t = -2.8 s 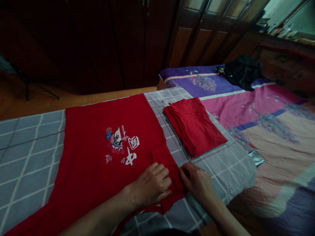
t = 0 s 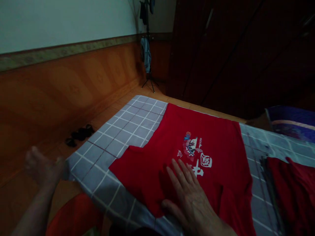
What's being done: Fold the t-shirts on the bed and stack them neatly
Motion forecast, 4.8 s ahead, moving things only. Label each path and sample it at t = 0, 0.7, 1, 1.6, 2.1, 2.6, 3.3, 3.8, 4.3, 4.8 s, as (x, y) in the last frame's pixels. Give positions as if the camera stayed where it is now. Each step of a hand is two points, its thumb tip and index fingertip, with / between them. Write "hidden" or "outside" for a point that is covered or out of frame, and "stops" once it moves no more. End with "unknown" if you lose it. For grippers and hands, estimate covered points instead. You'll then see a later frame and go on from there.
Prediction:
right hand: (167, 197)/(166, 170) (135, 208)/(135, 174) (147, 208)/(145, 188) (168, 195)/(162, 192) (169, 192)/(162, 188) (181, 191)/(174, 183) outside outside outside outside

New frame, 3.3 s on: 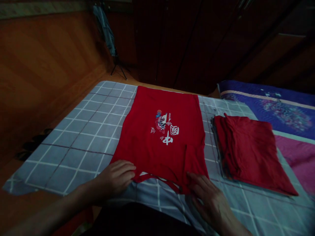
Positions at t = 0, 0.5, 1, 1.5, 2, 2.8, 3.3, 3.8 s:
red t-shirt with printed graphic: (163, 134) (163, 134) (162, 135) (161, 136) (162, 135) (163, 134) (164, 133) (163, 123)
left hand: (128, 176)/(134, 177) (126, 182)/(136, 181) (123, 176)/(134, 175) (128, 190)/(136, 193) (114, 173)/(130, 168) unknown
right hand: (196, 192)/(189, 190) (197, 186)/(193, 188) (201, 195)/(191, 186) (199, 191)/(193, 187) (207, 188)/(196, 182) unknown

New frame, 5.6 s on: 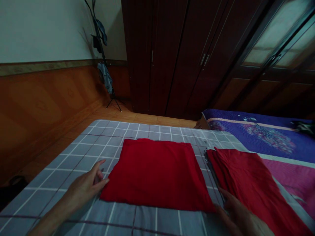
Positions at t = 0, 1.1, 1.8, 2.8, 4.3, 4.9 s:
left hand: (110, 178)/(109, 162) (145, 159)/(144, 147) (146, 159)/(145, 146) (154, 173)/(157, 156) (110, 183)/(106, 184) (109, 191)/(111, 174)

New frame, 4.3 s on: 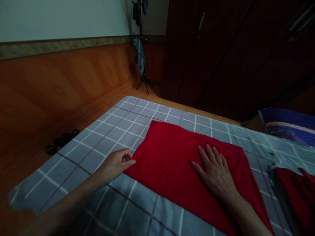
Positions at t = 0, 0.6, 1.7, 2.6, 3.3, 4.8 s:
red t-shirt with printed graphic: (192, 170) (191, 170) (179, 166) stops
left hand: (135, 161)/(131, 161) (134, 170)/(137, 152) (179, 196)/(190, 179) (180, 183)/(186, 162) (164, 149)/(166, 135) (164, 145)/(164, 132)
right hand: (194, 162)/(200, 147) (194, 162)/(199, 148) (193, 163)/(200, 148) (232, 210)/(243, 191) (188, 154)/(196, 139) (252, 214)/(267, 204)

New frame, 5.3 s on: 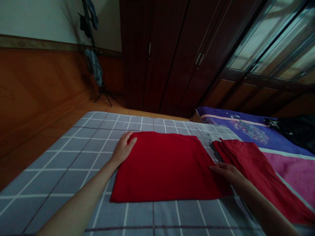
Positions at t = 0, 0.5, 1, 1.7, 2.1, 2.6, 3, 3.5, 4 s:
red t-shirt with printed graphic: (166, 167) (159, 164) (148, 162) stops
left hand: (135, 138)/(135, 133) (124, 132)/(125, 130) (133, 135)/(132, 133) (130, 139)/(130, 131) (129, 138)/(129, 130) (145, 149)/(145, 138) (167, 171)/(174, 156) (174, 155)/(177, 143) (162, 134)/(163, 125)
right hand: (206, 167)/(213, 172) (183, 152)/(182, 147) (134, 167)/(129, 160) (125, 192)/(116, 179) (115, 212)/(110, 206) (148, 228)/(139, 184) (146, 221)/(139, 186) (149, 228)/(141, 186) (148, 203)/(138, 187)

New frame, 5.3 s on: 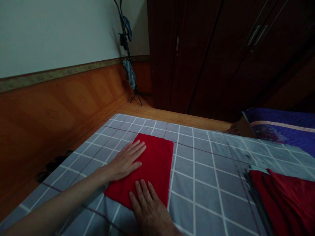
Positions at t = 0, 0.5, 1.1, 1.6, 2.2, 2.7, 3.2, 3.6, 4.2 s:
left hand: (138, 160)/(144, 146) (137, 190)/(141, 167) (148, 196)/(138, 172) (149, 200)/(132, 172) (147, 198)/(129, 173) stops
right hand: (126, 235)/(129, 192) outside/(128, 194) (128, 199)/(130, 170) (144, 153)/(149, 137) (134, 142)/(140, 132) (125, 154)/(132, 139) (126, 157)/(134, 140) (146, 151)/(151, 136) (161, 149)/(168, 136)

